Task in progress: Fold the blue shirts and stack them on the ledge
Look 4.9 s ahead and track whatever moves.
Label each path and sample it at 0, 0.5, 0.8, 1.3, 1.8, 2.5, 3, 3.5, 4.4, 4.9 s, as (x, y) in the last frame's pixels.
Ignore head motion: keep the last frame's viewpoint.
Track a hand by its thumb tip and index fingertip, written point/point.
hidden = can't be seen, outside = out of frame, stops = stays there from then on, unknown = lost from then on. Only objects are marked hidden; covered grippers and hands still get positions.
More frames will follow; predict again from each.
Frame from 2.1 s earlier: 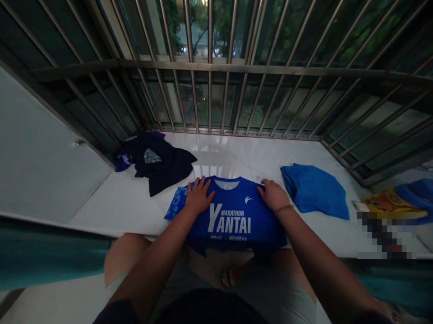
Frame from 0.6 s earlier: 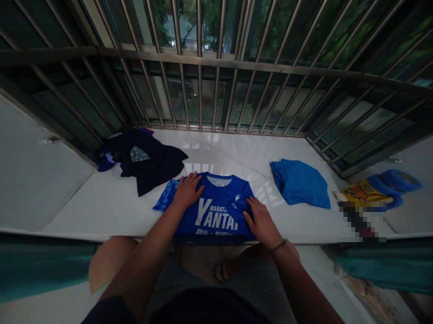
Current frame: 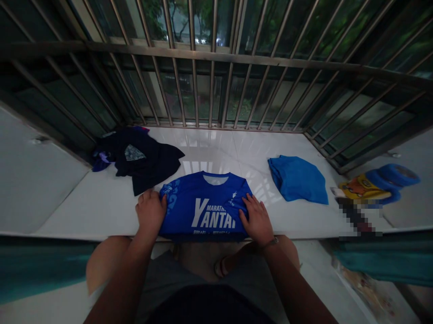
left hand: (164, 194)/(158, 196) (195, 204)/(196, 199) (196, 221)/(198, 205) (182, 219)/(186, 215) (191, 220)/(191, 216) stops

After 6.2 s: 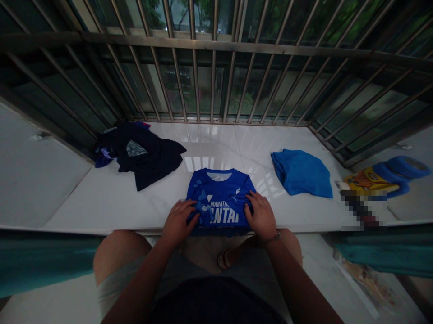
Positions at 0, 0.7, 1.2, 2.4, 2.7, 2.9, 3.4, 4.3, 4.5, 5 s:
blue Yantai Marathon T-shirt: (220, 202) (220, 202) (219, 202) (219, 202) (219, 202) (219, 202) (219, 203) (210, 202) stops

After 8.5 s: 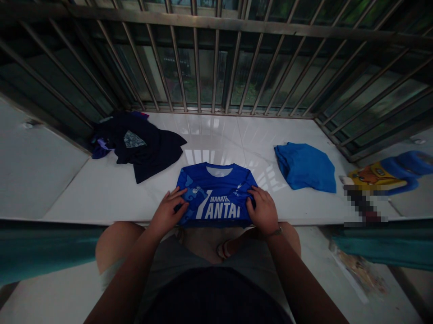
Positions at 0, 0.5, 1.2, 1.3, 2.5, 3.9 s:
left hand: (187, 204)/(184, 208) (185, 195)/(186, 194) (185, 194)/(186, 194) (185, 193)/(185, 194) (185, 194)/(186, 195) (196, 167)/(196, 163)

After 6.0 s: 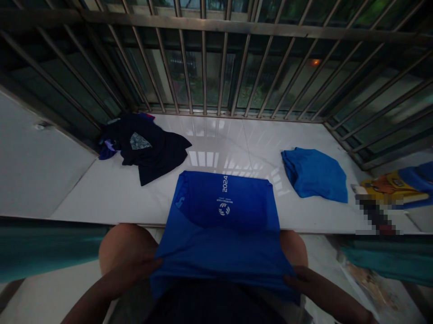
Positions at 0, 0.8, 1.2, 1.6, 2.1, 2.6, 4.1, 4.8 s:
blue Yantai Marathon T-shirt: (225, 225) (224, 193) (220, 193) (219, 190) (224, 188) (230, 181) (219, 195) (212, 200)
left hand: (161, 258)/(167, 257) (194, 177)/(193, 169) (184, 166)/(181, 168) (186, 161)/(182, 160) (196, 164)/(189, 164) (177, 189)/(181, 185) (192, 193)/(195, 194) (190, 191)/(190, 181)
right hand: (281, 276)/(274, 284) (256, 190)/(257, 181) (263, 191)/(267, 183) (262, 190)/(265, 183) (264, 182)/(262, 176) (286, 199)/(281, 192) (242, 193)/(237, 188) (204, 236)/(198, 220)

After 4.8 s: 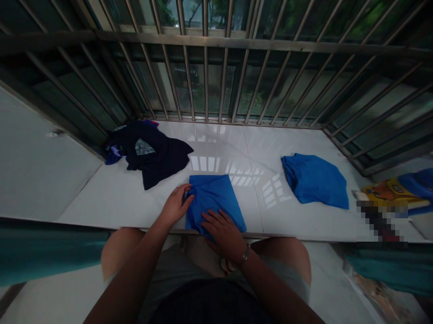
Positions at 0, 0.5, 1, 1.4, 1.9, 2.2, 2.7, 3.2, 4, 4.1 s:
left hand: (192, 195)/(192, 186) (187, 193)/(193, 192) (187, 194)/(192, 193) (188, 194)/(192, 194) (187, 194)/(192, 193) (195, 197)/(197, 190) (189, 199)/(198, 189) (195, 188)/(192, 191) stops
right hand: (205, 241)/(199, 225) (205, 240)/(199, 224) (204, 243)/(198, 227) (205, 239)/(198, 227) (207, 236)/(199, 228) (204, 236)/(197, 217) (215, 230)/(202, 224) (211, 255)/(204, 227) (228, 207)/(231, 202) (230, 208)/(233, 203)

